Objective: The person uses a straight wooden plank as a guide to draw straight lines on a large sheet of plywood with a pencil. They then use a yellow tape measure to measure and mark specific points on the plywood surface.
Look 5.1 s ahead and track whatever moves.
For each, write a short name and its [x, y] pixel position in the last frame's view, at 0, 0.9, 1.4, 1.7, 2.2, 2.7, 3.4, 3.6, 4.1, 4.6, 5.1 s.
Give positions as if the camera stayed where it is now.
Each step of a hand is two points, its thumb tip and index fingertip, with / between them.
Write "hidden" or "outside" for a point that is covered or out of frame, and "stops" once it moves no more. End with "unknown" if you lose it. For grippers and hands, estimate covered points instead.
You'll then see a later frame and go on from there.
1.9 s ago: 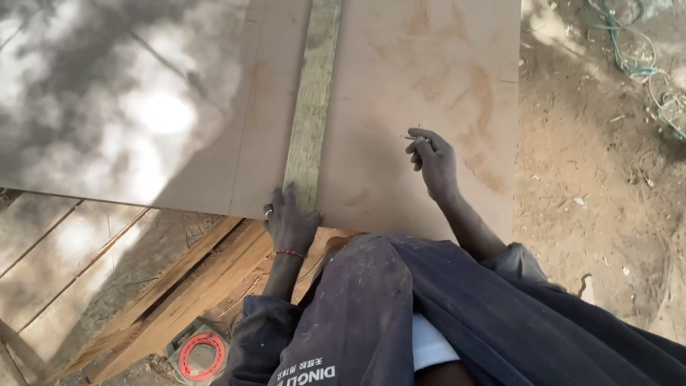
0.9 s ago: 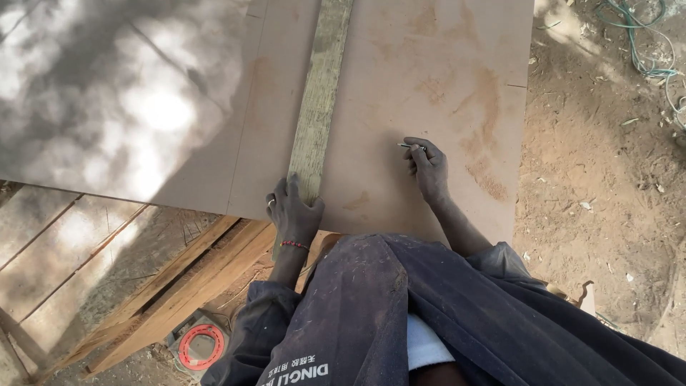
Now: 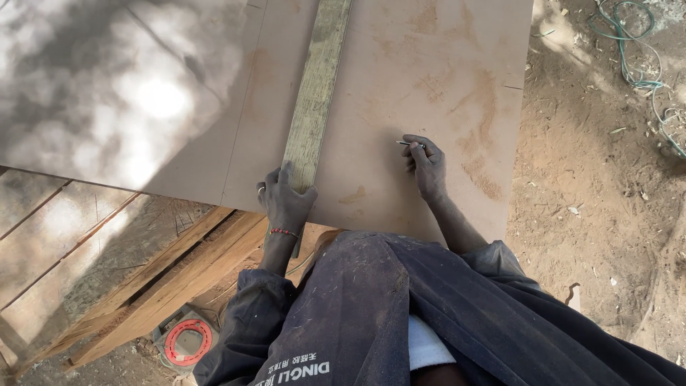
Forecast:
long greenish wooden plank: [316, 91] [306, 139] [308, 146] [310, 145] [309, 143] [312, 123] [318, 99] [318, 110] [309, 137] [311, 137] [319, 91]
short pencil: [408, 144] [409, 145] [409, 144] [409, 145] [410, 146] [407, 144] [408, 147] [411, 149] [407, 145] [407, 146] [353, 113]
left hand: [311, 191]/[289, 164] [315, 218]/[286, 186] [313, 224]/[286, 193] stops
right hand: [414, 144]/[405, 138] [416, 144]/[406, 138] [415, 144]/[406, 139] [415, 145]/[406, 139] [415, 145]/[406, 139] [413, 143]/[404, 139] [413, 146]/[404, 141] [412, 148]/[403, 144] [412, 146]/[403, 140] [412, 145]/[403, 140] [341, 135]/[345, 107]

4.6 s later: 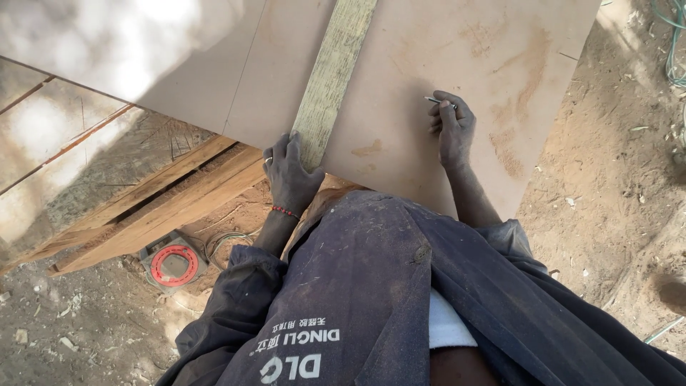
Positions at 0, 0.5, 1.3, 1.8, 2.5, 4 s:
long greenish wooden plank: [333, 73] [352, 17] [358, 6] [358, 3] outside outside
short pencil: [438, 102] [386, 53] [371, 51] [372, 49] outside outside
left hand: [319, 172]/[297, 134] [319, 175]/[298, 138] [320, 174]/[300, 137] [321, 174]/[300, 136] [321, 173]/[299, 138] [331, 149]/[303, 136]
right hand: [445, 102]/[435, 95] [367, 77]/[378, 44] [347, 82]/[361, 44] [350, 80]/[362, 44] outside outside

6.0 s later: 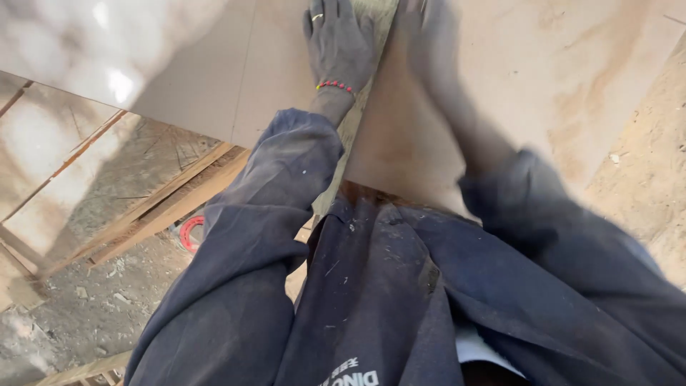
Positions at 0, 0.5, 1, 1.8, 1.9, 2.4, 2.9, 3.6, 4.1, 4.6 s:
long greenish wooden plank: [370, 43] [369, 61] outside outside outside outside outside [327, 62] [381, 153] [466, 129]
short pencil: hidden [357, 182] [397, 27] hidden hidden hidden [601, 199] hidden hidden hidden
left hand: [366, 17]/outside [357, 14]/[353, 19] [362, 16]/outside [365, 17]/outside [366, 13]/outside [370, 29]/outside [380, 57]/[346, 8] [306, 168]/[281, 125] [387, 229]/[348, 164] [433, 224]/[415, 168]
right hand: [398, 42]/[400, 60] [355, 184]/[346, 179] [394, 25]/[388, 36] outside outside [386, 180]/[377, 176] [565, 205]/[590, 189] [515, 210]/[507, 209] [507, 218]/[503, 216] [516, 229]/[525, 217]

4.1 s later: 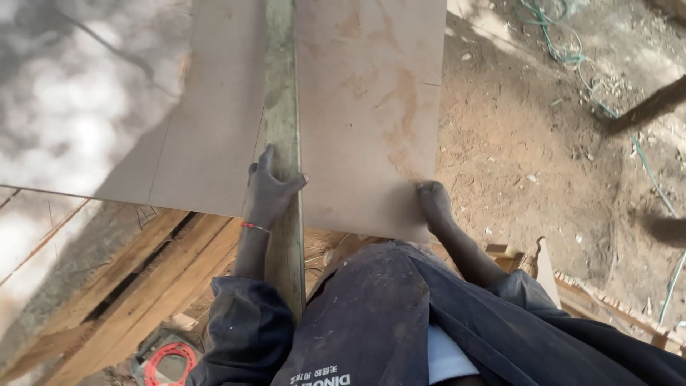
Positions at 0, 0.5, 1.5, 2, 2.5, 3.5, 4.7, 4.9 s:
long greenish wooden plank: [282, 118] [319, 79] [332, 84] [310, 91] [352, 87] [343, 82] [330, 154] [329, 156]
left hand: [304, 173]/[268, 143] [334, 156]/[302, 114] [341, 156]/[324, 132] [322, 151]/[305, 131] [347, 169]/[333, 148] [349, 151]/[328, 130] [340, 212]/[313, 183] [339, 213]/[313, 183]
right hand: [419, 181]/[421, 187] [421, 177]/[430, 175] [421, 179]/[425, 175] stops

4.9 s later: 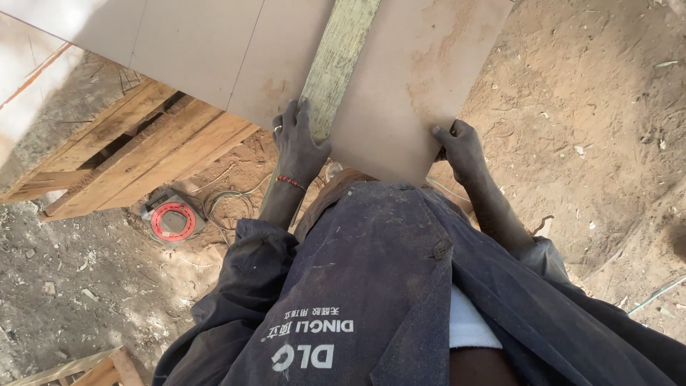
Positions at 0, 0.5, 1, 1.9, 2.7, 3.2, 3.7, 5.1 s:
long greenish wooden plank: [330, 73] [334, 65] [346, 39] outside outside outside outside [337, 63]
left hand: [325, 143]/[306, 101] [326, 150]/[304, 109] [329, 150]/[306, 114] [324, 154]/[309, 119] stops
right hand: [435, 125]/[437, 129] [435, 125]/[436, 129] [434, 126]/[436, 133] [346, 7]/outside outside outside outside outside

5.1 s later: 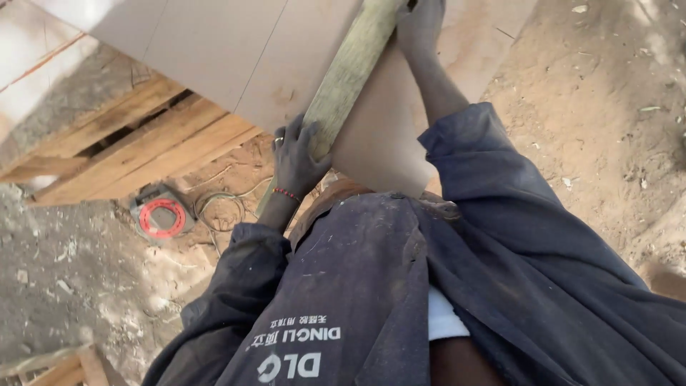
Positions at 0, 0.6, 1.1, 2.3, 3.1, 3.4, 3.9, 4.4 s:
long greenish wooden plank: [347, 75] [349, 71] [351, 69] [382, 17] [367, 43] [371, 45] [385, 5] outside
left hand: [331, 154]/[318, 126] [324, 158]/[318, 127] [325, 157]/[318, 126] [346, 146]/[325, 112] [359, 49]/[365, 30] [374, 58]/[366, 28] [379, 65]/[366, 27] [365, 54]/[362, 32]
right hand: [408, 10]/[408, 4] [403, 11]/outside [403, 9]/outside [400, 14]/outside [410, 15]/outside [408, 9]/outside [405, 15]/outside outside

